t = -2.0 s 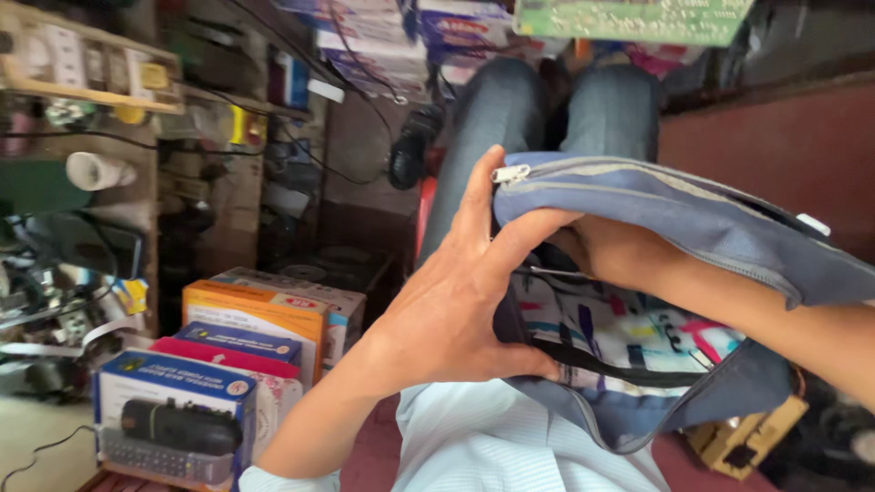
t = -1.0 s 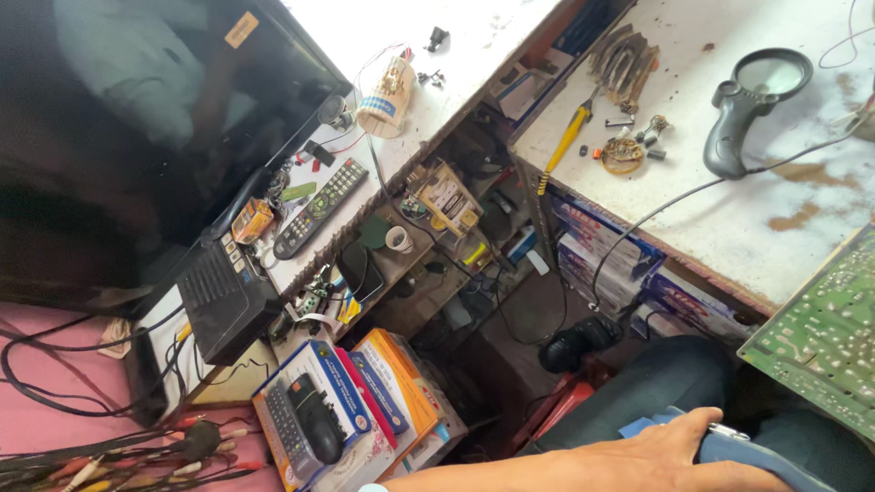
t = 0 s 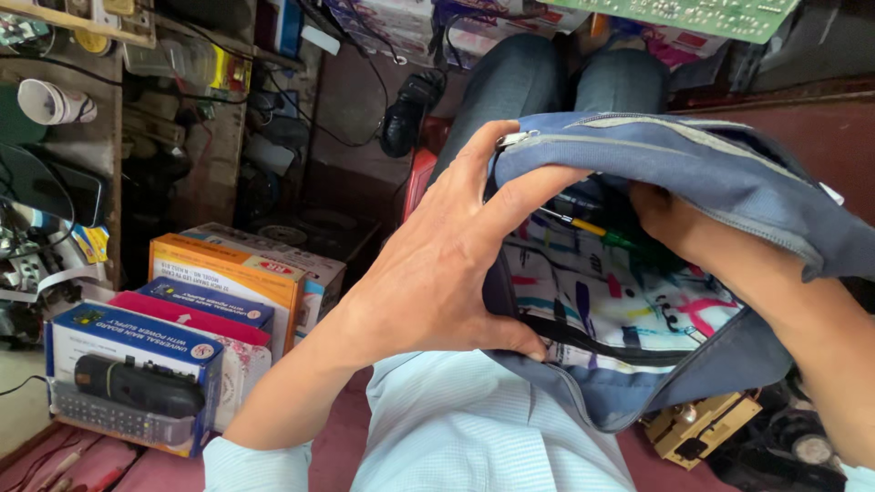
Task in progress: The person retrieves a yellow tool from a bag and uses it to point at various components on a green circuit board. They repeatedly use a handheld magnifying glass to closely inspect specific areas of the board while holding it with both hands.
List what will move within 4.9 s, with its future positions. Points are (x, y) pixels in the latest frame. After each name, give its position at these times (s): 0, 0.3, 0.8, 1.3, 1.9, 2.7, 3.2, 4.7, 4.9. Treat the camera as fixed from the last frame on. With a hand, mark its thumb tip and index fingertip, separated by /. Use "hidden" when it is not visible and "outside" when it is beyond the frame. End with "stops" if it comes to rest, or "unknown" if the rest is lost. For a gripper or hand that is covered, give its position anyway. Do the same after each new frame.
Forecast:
blue zippered bag: (656, 246) (652, 245) (657, 249) (673, 256) (663, 263) (675, 265) (667, 263) (676, 259) (677, 262)
left hand: (535, 359)/(588, 157) (524, 361)/(578, 167) (536, 365)/(595, 173) (549, 367)/(614, 180) (553, 371)/(630, 194) (550, 366)/(635, 194) (552, 369)/(637, 198) (535, 373)/(617, 184) (543, 375)/(622, 180)
right hand: (632, 179)/(640, 162) (629, 172)/(635, 145) (603, 183)/(603, 158) (692, 250)/(679, 221) (627, 227)/(631, 194) (677, 259)/(662, 227) (641, 198)/(643, 163) (716, 232)/(714, 227) (723, 226)/(723, 207)

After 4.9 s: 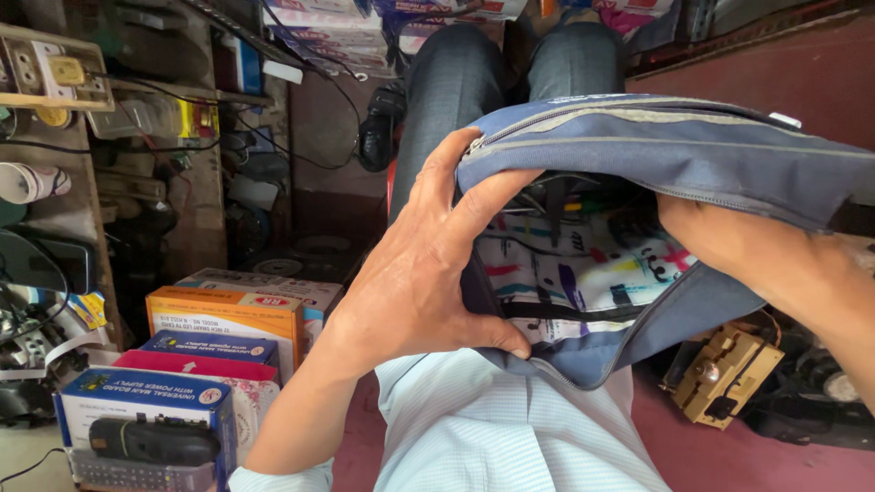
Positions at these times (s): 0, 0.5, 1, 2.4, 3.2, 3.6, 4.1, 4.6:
blue zippered bag: (632, 221) (645, 235) (648, 204) hidden hidden hidden hidden hidden
left hand: (520, 359)/(533, 156) (545, 352)/(537, 159) (549, 256)/(532, 162) (464, 179)/(439, 136) (495, 120)/(473, 92) (530, 101)/(501, 73) (483, 125)/(452, 98) (469, 126)/(440, 97)
right hand: (682, 174)/(679, 155) (727, 334)/(725, 262) (764, 256)/(784, 215) outside outside outside outside outside

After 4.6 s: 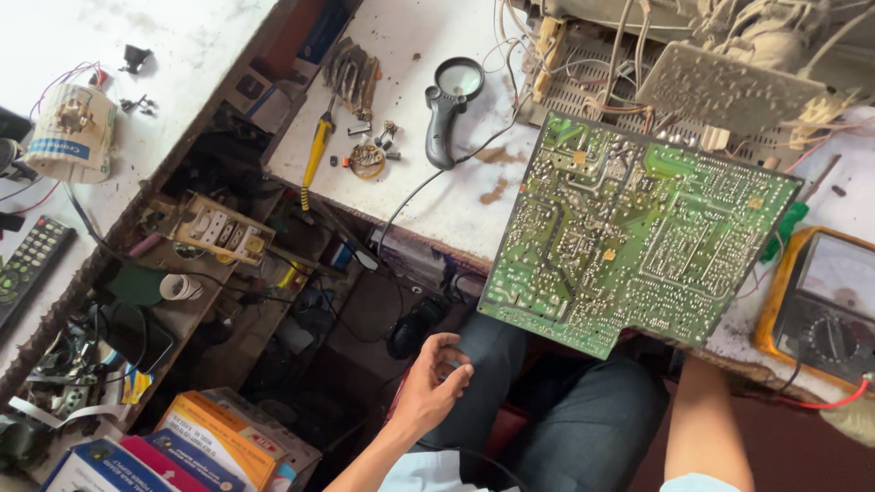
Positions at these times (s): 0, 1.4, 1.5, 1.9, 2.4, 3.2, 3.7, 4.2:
thin yellow screwdriver: hidden (696, 388) (694, 381) (718, 398) (715, 392) (730, 359) (714, 320) (718, 320)
left hand: (468, 371)/(459, 340) (478, 219)/(482, 215) (501, 194)/(504, 188) (529, 177)/(527, 185) (527, 174)/(526, 183) (518, 166)/(515, 192) (519, 165)/(516, 188) (511, 145)/(516, 170)
right hand: (685, 276)/(679, 275) (754, 394)/(684, 380) (748, 392)/(684, 372) (765, 405)/(707, 395) (761, 398)/(704, 391) (748, 354)/(718, 360) (694, 307)/(708, 304) (699, 307)/(714, 306)

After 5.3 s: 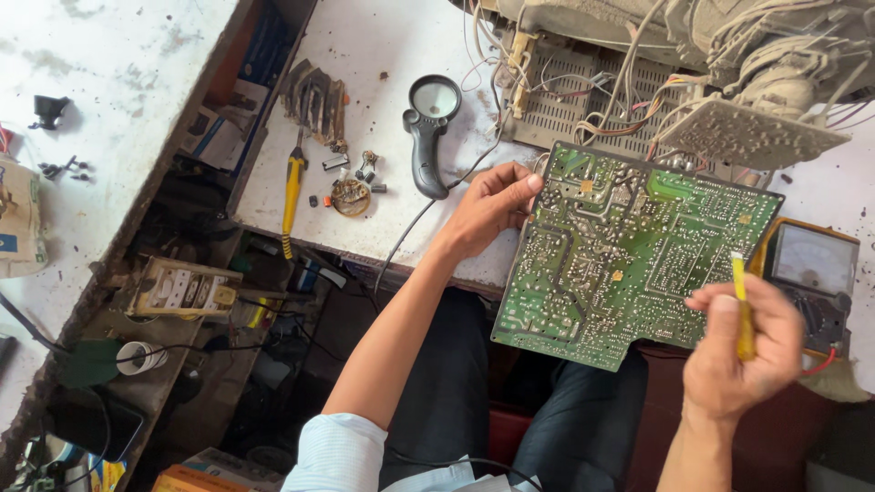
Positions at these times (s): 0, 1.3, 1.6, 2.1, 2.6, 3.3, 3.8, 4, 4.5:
thin yellow screwdriver: (742, 306) (673, 259) (669, 260) (669, 267) (661, 274) (743, 338) (731, 333) (712, 321) (688, 292)
black magnifying glass: (428, 130) (428, 130) (428, 130) (428, 130) (428, 130) (437, 118) (446, 192) (498, 262) (548, 256)
left hand: (534, 180)/(532, 191) (526, 190)/(534, 209) (524, 195)/(531, 215) (524, 197)/(532, 216) (523, 198)/(535, 212) (456, 139)/(420, 121) (454, 218)/(456, 222) (501, 277)/(504, 285) (547, 277)/(546, 255)
right hand: (729, 297)/(739, 286) (669, 252)/(657, 251) (666, 252)/(652, 241) (659, 250)/(651, 254) (644, 256)/(644, 256) (736, 321)/(725, 321) (723, 314)/(713, 315) (704, 304)/(697, 303) (670, 272)/(678, 268)

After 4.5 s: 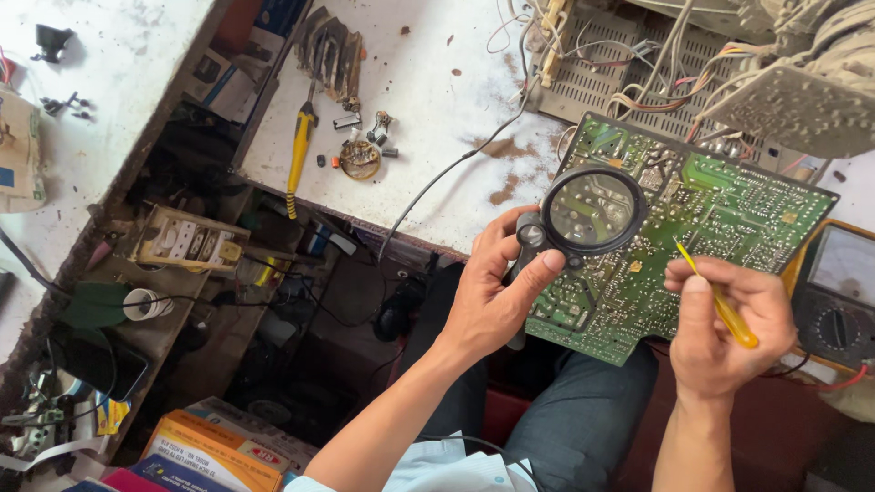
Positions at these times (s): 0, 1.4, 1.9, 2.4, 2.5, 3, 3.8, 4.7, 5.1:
thin yellow screwdriver: (716, 297) (604, 227) (601, 226) (603, 226) (603, 225) (602, 224) (607, 230) stops
right hand: (699, 272)/(708, 269) (570, 204)/(590, 189) (567, 198)/(585, 188) (569, 199)/(589, 187) (570, 197)/(590, 185) (569, 198)/(591, 191) (575, 188)/(583, 194) (568, 197)/(584, 192) (572, 189)/(580, 198)

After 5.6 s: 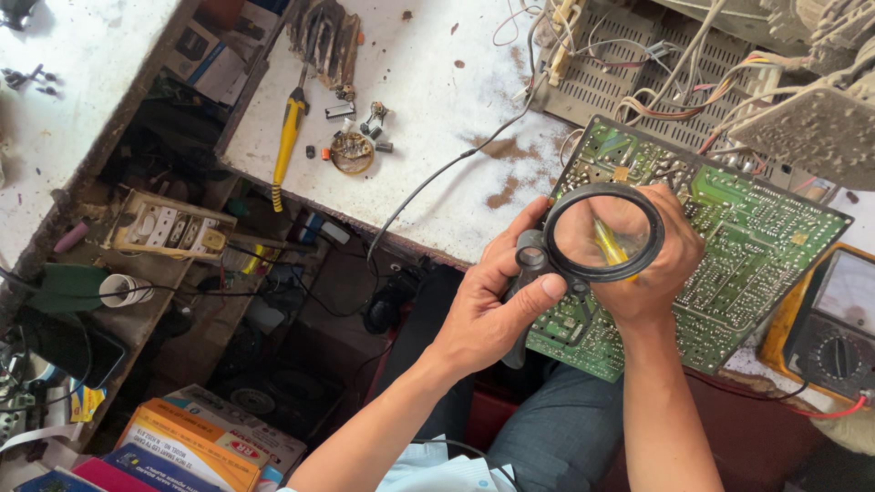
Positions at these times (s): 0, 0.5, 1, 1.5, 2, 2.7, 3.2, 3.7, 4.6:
thin yellow screwdriver: (612, 247) (620, 250) (617, 247) (617, 249) (643, 248) (626, 252) (620, 244) (617, 239) (629, 239)
right hand: (576, 214)/(596, 200) (589, 203)/(595, 208) (585, 206)/(600, 201) (586, 200)/(593, 203) (607, 200)/(614, 198) (591, 207)/(604, 201) (589, 196)/(596, 188) (586, 193)/(597, 189) (597, 190)/(608, 181)

